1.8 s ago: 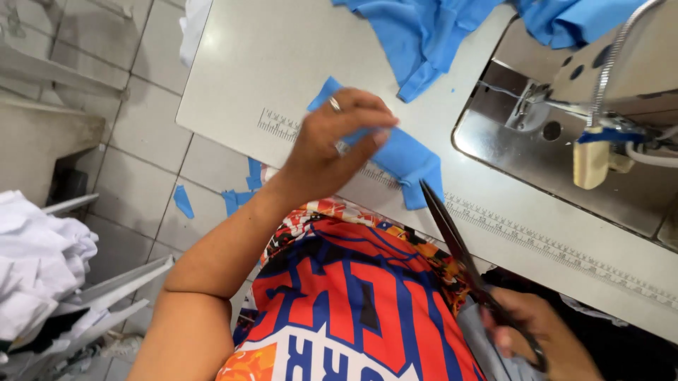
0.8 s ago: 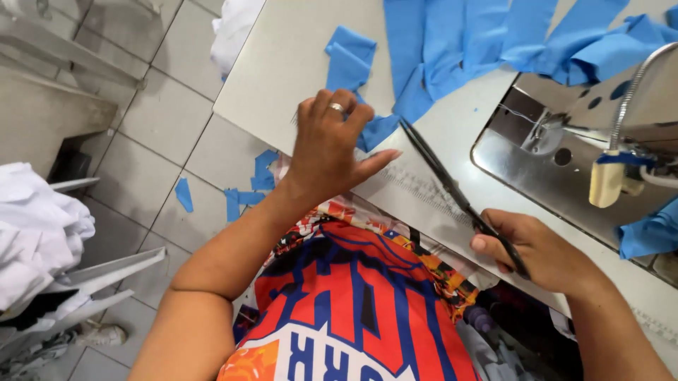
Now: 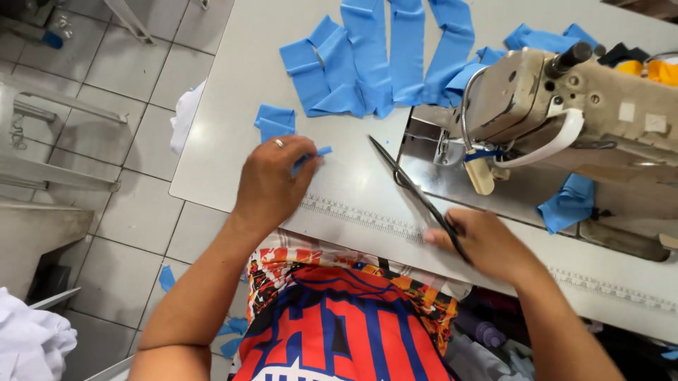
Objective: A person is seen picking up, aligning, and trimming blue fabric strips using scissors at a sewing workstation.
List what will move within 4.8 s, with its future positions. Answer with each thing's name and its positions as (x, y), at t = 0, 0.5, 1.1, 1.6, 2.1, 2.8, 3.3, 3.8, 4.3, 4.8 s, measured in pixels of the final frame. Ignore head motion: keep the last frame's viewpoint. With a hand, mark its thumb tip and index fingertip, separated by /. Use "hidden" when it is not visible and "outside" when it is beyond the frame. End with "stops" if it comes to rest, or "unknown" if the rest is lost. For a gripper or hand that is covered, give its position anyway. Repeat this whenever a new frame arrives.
black scissors: (424, 201) (475, 264) (451, 270) (424, 273) (434, 280) (436, 283) (478, 311) (438, 287) (477, 300) (400, 236)
blue fabric strip: (278, 129) (441, 188) (324, 173) (318, 174) (317, 176) (326, 171) (324, 169) (370, 193) (576, 230) (576, 230)
bunch of blue fabric strips: (373, 64) (373, 64) (373, 64) (373, 64) (373, 64) (373, 64) (373, 64) (373, 64) (357, 101) (334, 119)
left hand: (318, 160)/(318, 157) (460, 134)/(466, 155) (278, 147)/(269, 142) (364, 212)/(366, 203) (364, 212)/(365, 201) (351, 203)/(360, 201) (352, 206)/(365, 203) (358, 142)/(358, 135) (330, 165)/(327, 165) (304, 198)/(315, 203)
right hand: (426, 237)/(453, 245) (459, 289)/(484, 296) (461, 316)/(475, 326) (428, 310)/(438, 319) (436, 321)/(454, 329) (449, 322)/(475, 321) (479, 345)/(507, 327) (468, 323)/(458, 332) (506, 350)/(503, 356) (419, 273)/(442, 276)

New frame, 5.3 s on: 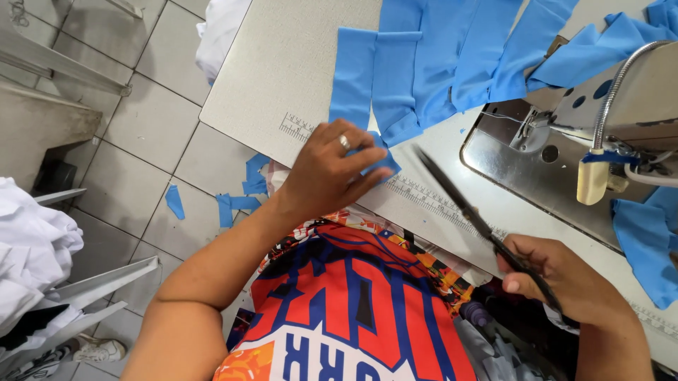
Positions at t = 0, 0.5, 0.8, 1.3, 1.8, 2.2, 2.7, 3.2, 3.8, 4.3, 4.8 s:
black scissors: (482, 228) (467, 201) (500, 219) (495, 195) (498, 205) (499, 180) (477, 205) (498, 278) (494, 256) (484, 227) (512, 246)
bunch of blue fabric strips: (434, 69) (437, 63) (436, 59) (435, 57) (409, 69) (398, 69) (349, 38) (352, 46) (352, 46) (348, 57) (352, 66)
left hand: (390, 170)/(381, 156) (400, 141)/(388, 113) (409, 135)/(411, 90) (439, 117)/(469, 103) (418, 126)/(445, 93) (418, 125)/(437, 92) (392, 56)/(392, 9) (513, 130)/(515, 113) (428, 127)/(443, 117) (414, 173)/(440, 146) (506, 94)/(479, 81)
right hand: (497, 275)/(515, 280) (478, 241)/(500, 258) (513, 261)/(525, 275) (502, 232)/(525, 260) (507, 235)/(513, 257) (504, 207)/(516, 236) (468, 240)/(503, 255) (516, 328)/(538, 337) (512, 302)/(520, 313) (494, 274)/(523, 283) (529, 295)/(538, 305)

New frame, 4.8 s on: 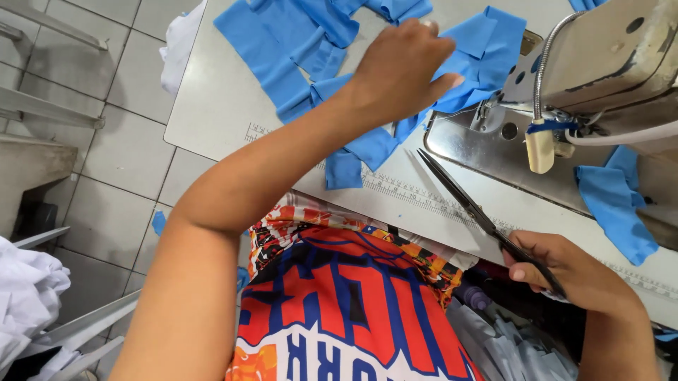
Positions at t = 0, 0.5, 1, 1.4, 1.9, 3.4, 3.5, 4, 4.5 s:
black scissors: (485, 223) (484, 230) (460, 199) (490, 214) (484, 174) (504, 268) (498, 273) (474, 256) (473, 236)
blue fabric strip: (496, 48) (496, 48) (496, 48) (496, 48) (496, 48) (427, 103) (432, 102) (420, 104) (413, 101)
bunch of blue fabric strips: (307, 69) (311, 67) (315, 65) (310, 59) (311, 58) (328, 80) stops
right hand: (506, 268)/(517, 277) (505, 272)/(513, 277) (481, 240)/(497, 246) (511, 253)/(515, 261) (506, 214)/(530, 228) (536, 315)/(522, 319) (528, 323)/(510, 326) (497, 298)/(492, 308) (489, 283)/(498, 290)

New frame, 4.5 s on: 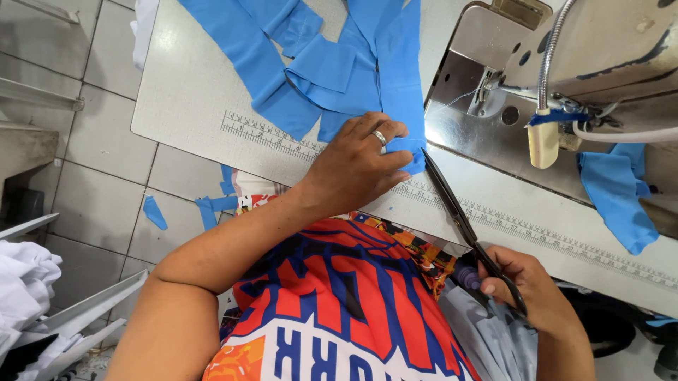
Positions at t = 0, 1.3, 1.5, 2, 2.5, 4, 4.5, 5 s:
black scissors: (467, 231) (545, 201) (545, 198) (546, 202) (543, 202) (531, 208) (441, 246) (439, 234)
blue fabric strip: (402, 90) (443, 22) (444, 19) (486, 51) (443, 66) (343, 109) (321, 93) (318, 92)
left hand: (404, 173)/(398, 163) (408, 104)/(405, 104) (410, 105)/(412, 91) (463, 73)/(467, 64) (391, 126)/(399, 105) (282, 24)/(279, 30) (379, 148)/(388, 151) (379, 156)/(384, 151)
right hand: (483, 281)/(491, 285) (511, 233)/(547, 258) (511, 233)/(549, 259) (513, 235)/(550, 259) (511, 236)/(545, 257) (503, 245)/(532, 255) (460, 288)/(446, 292) (440, 276)/(453, 287)

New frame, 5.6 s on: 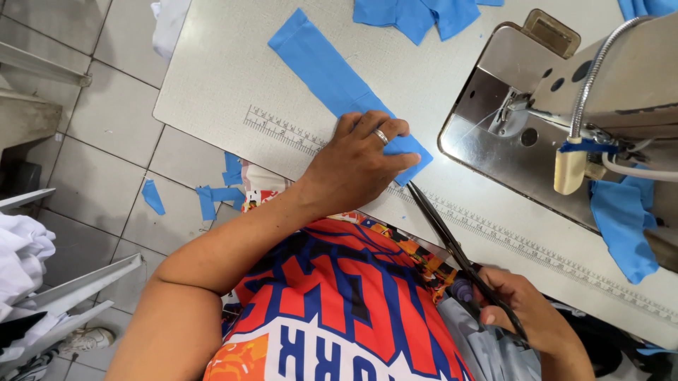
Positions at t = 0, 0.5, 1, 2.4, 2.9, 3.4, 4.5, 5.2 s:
black scissors: (459, 256) (463, 254) (475, 272) (506, 276) (486, 281) (433, 269) (434, 268) (479, 277)
blue fabric strip: (347, 95) (349, 95) (352, 92) (614, 197) stops
blue fabric strip: hidden hidden hidden (569, 15) (348, 107) (338, 100) (346, 103) (386, 119)
left hand: (393, 157)/(410, 162) (397, 156)/(408, 160) (395, 157)/(412, 162) outside/(677, 54) (311, 35)/(304, 23) (394, 188)/(398, 178) (383, 176)/(396, 171) (392, 191)/(402, 174)
right hand: (483, 306)/(496, 304) (472, 299)/(502, 300) (490, 331)/(523, 320) (523, 324)/(522, 332) (512, 326)/(492, 327) (448, 311)/(436, 313) (450, 317)/(464, 316) (501, 333)/(491, 332)

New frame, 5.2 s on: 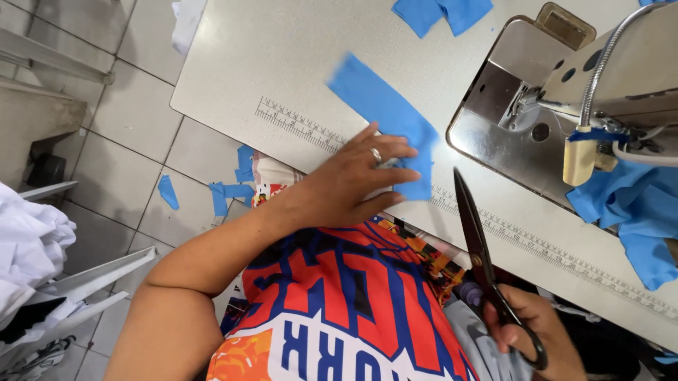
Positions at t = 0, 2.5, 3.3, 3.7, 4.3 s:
black scissors: (483, 272) (502, 282) (454, 266) (444, 261) (442, 254)
blue fabric strip: (394, 119) (607, 183) stops
blue fabric strip: hidden hidden (366, 84) (370, 93) (377, 95)
right hand: (503, 326)/(495, 328) (526, 339)/(502, 330) (475, 312)/(454, 312) (465, 307)/(451, 315) (457, 293)/(445, 306)

